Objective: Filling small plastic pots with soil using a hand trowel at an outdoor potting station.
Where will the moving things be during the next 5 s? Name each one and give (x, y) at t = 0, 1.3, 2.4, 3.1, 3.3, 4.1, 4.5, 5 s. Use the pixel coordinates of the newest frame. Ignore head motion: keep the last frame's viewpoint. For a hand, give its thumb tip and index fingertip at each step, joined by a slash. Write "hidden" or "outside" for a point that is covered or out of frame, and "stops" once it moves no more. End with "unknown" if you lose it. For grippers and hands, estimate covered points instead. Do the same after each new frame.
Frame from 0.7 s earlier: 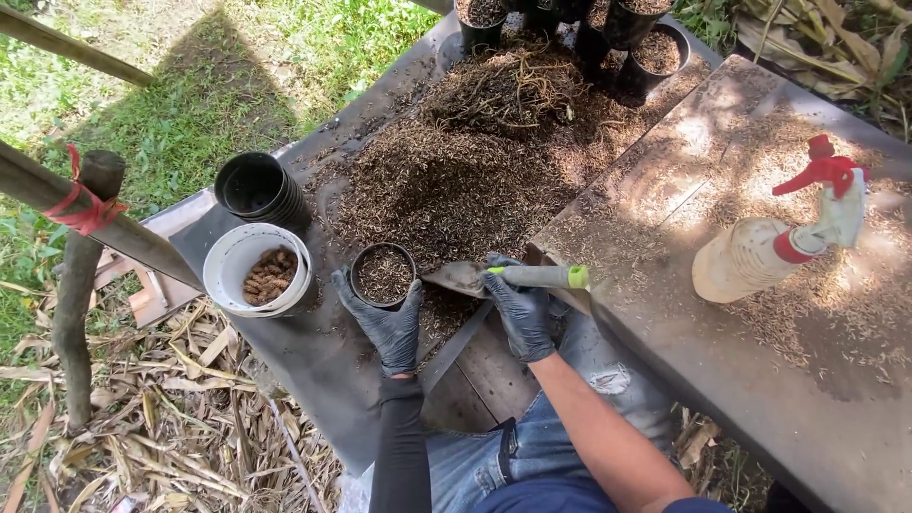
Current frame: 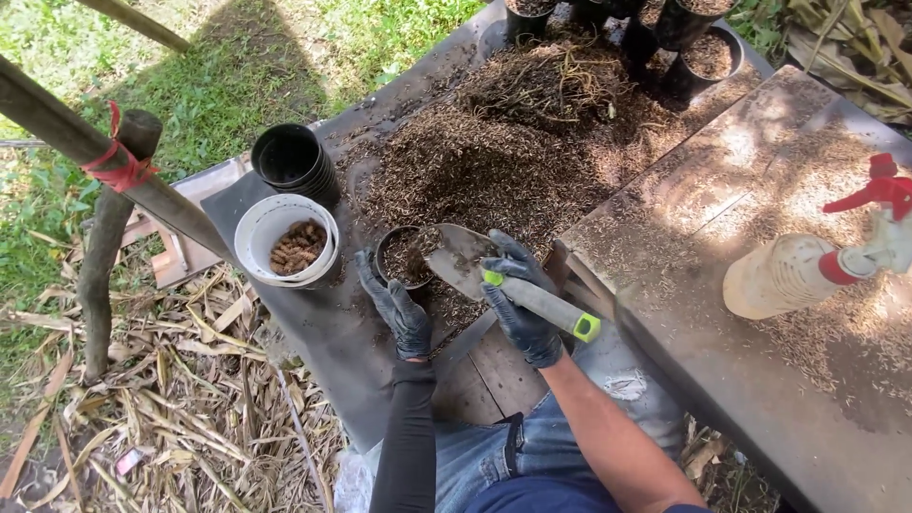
hand trowel with grey and green handle: (502, 282) (537, 269) (482, 284) (536, 267) (538, 276) (494, 280) (471, 282) (567, 273)
right hand: (475, 278)/(484, 263) (513, 272)/(534, 266) (455, 281)/(463, 269) (513, 268)/(531, 260) (513, 276)/(533, 268) (473, 279)/(487, 269) (450, 283)/(457, 272) (539, 269)/(558, 262)

